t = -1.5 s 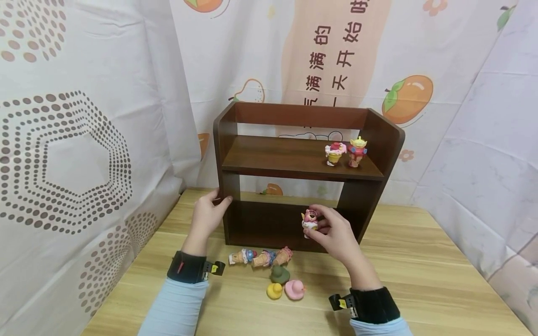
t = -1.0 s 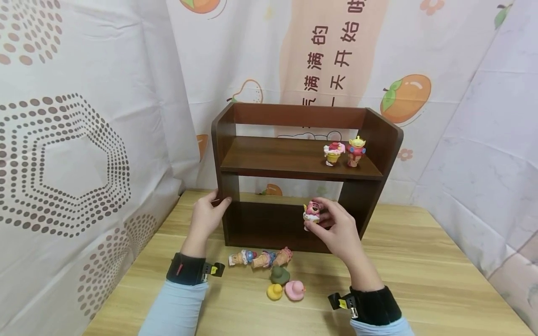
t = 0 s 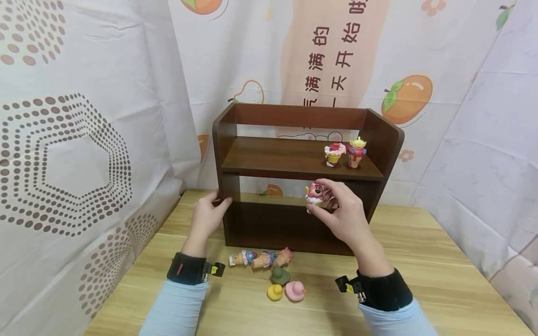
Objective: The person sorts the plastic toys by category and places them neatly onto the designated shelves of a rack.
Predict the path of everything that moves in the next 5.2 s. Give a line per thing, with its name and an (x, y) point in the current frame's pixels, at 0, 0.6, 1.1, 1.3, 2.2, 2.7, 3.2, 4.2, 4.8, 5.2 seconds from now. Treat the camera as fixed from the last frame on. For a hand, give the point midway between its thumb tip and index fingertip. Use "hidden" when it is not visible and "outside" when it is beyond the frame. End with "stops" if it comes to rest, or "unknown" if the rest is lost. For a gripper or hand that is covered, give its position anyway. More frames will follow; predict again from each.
pink bear ice cream figurine: (315, 196) (318, 177) (318, 160) (318, 155) (312, 149) stops
right hand: (318, 196) (322, 176) (321, 158) (320, 153) (314, 145) (314, 145) (317, 147) (317, 147) (324, 144) (326, 150)

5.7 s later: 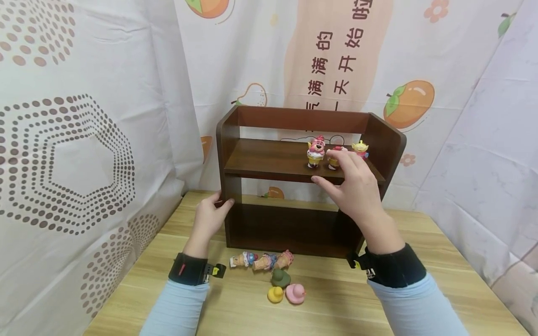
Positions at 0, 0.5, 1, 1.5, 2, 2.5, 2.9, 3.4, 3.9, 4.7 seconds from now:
right hand: (327, 167) (323, 181) (319, 195) (316, 206) (315, 216) (310, 229) (306, 241) (303, 251) (299, 258) (291, 261)

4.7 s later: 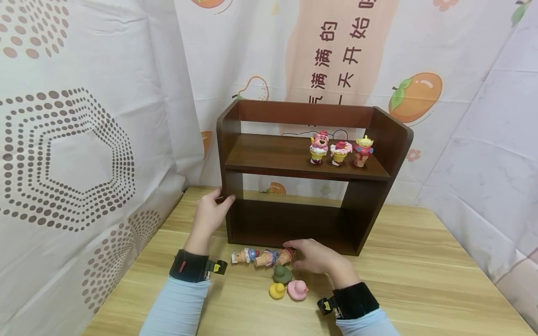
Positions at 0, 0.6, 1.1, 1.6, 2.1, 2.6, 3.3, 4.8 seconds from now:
pink pig ice cream cone figurine: (286, 256) (287, 259) (287, 261) (287, 261) (289, 260) (295, 254) (299, 242) (309, 224)
right hand: (293, 258) (295, 263) (296, 266) (297, 267) (298, 263) (303, 255) (308, 242) (322, 226)

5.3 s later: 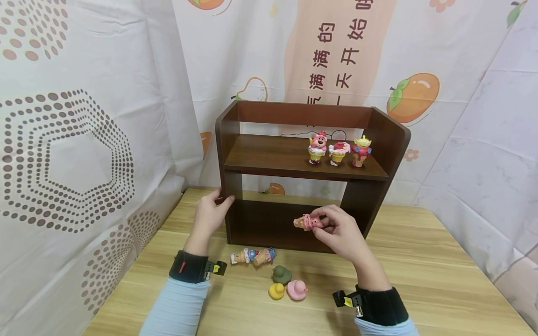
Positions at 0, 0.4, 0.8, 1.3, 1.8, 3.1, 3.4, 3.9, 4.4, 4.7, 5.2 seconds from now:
pink pig ice cream cone figurine: (308, 222) (307, 221) (305, 214) (307, 194) (306, 180) (298, 148) (294, 144) (291, 146) stops
right hand: (319, 225) (317, 222) (315, 214) (316, 195) (315, 179) (306, 137) (300, 134) (296, 135) (295, 136) (295, 136) (291, 142)

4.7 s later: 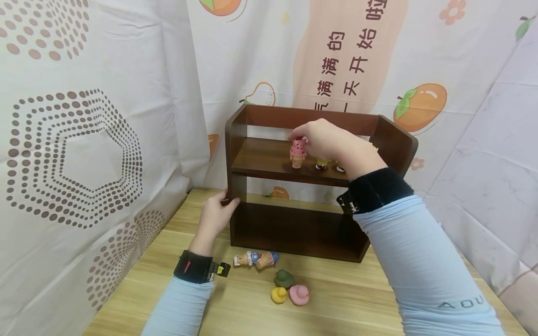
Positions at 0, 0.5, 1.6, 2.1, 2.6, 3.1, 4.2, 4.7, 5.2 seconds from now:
left hand: (240, 194) (240, 194) (240, 194) (239, 194) (235, 188) (231, 183) (247, 193) (258, 205) (267, 211)
right hand: (303, 141) (299, 147) (306, 142) (306, 143) (310, 147) (318, 166) (360, 203) (396, 202) (404, 201)

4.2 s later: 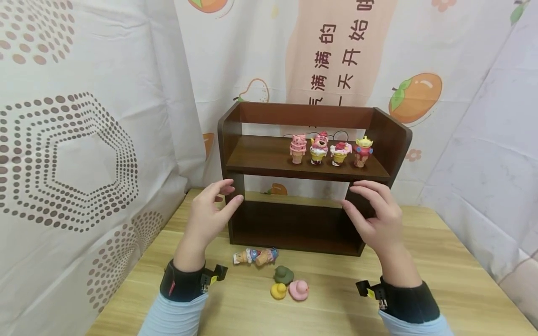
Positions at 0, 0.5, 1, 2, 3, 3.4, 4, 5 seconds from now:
left hand: (242, 191) (253, 202) (263, 208) (272, 226) (262, 246) (260, 251) (258, 258) (257, 258)
right hand: (354, 196) (390, 195) (400, 194) (381, 197) stops

